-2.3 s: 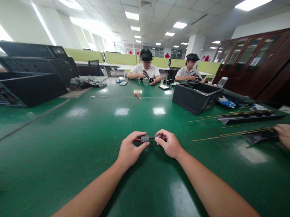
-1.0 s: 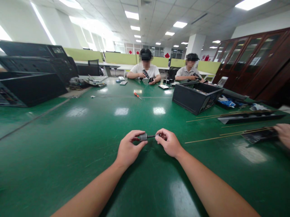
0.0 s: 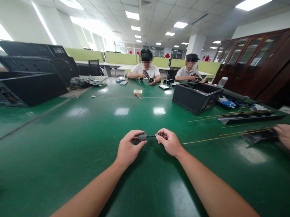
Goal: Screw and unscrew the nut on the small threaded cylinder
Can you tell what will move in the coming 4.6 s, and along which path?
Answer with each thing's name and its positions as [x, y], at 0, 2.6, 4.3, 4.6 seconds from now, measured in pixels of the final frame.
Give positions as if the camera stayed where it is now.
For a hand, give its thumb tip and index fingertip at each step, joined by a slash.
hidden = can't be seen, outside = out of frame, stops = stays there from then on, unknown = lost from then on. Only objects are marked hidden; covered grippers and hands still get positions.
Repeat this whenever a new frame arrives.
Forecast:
small metal cylinder with threaded shaft and nut: [143, 137] outside hidden [83, 149]
left hand: [146, 140]/[145, 133] [152, 163]/[156, 157] unknown
right hand: [157, 137]/[157, 137] [149, 165]/[144, 161] [146, 158]/[141, 153] [148, 151]/[145, 145]

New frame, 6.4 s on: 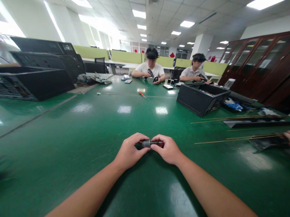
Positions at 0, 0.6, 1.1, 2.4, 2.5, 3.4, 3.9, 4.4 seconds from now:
right hand: [151, 147]/[151, 144] [152, 146]/[151, 144] [152, 146]/[151, 144] [153, 144]/[152, 143] [153, 144]/[152, 143] [153, 142]/[153, 141] [154, 141]/[154, 140] [155, 139]/[155, 139]

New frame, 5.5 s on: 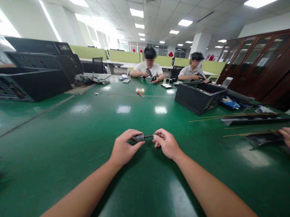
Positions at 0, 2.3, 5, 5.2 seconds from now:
small metal cylinder with threaded shaft and nut: [140, 138] outside [94, 141] [143, 135]
left hand: [143, 141]/[143, 135] [135, 165]/[133, 146] [114, 143]/[110, 135] [146, 140]/[145, 133]
right hand: [154, 136]/[154, 137] [159, 147]/[154, 144] [161, 137]/[157, 132] [162, 135]/[160, 127]

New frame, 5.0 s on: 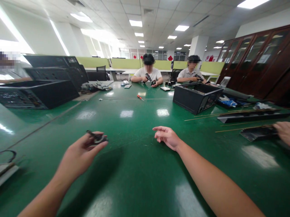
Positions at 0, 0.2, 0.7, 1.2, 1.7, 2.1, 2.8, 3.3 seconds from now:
small metal cylinder with threaded shaft and nut: [98, 139] [140, 133] [143, 136] stops
left hand: [115, 140]/[112, 134] [143, 137]/[143, 132] [144, 141]/[146, 137] [147, 141]/[148, 137] stops
right hand: [156, 135]/[153, 130] [158, 133]/[156, 127] [153, 144]/[149, 132] [151, 142]/[150, 137] stops

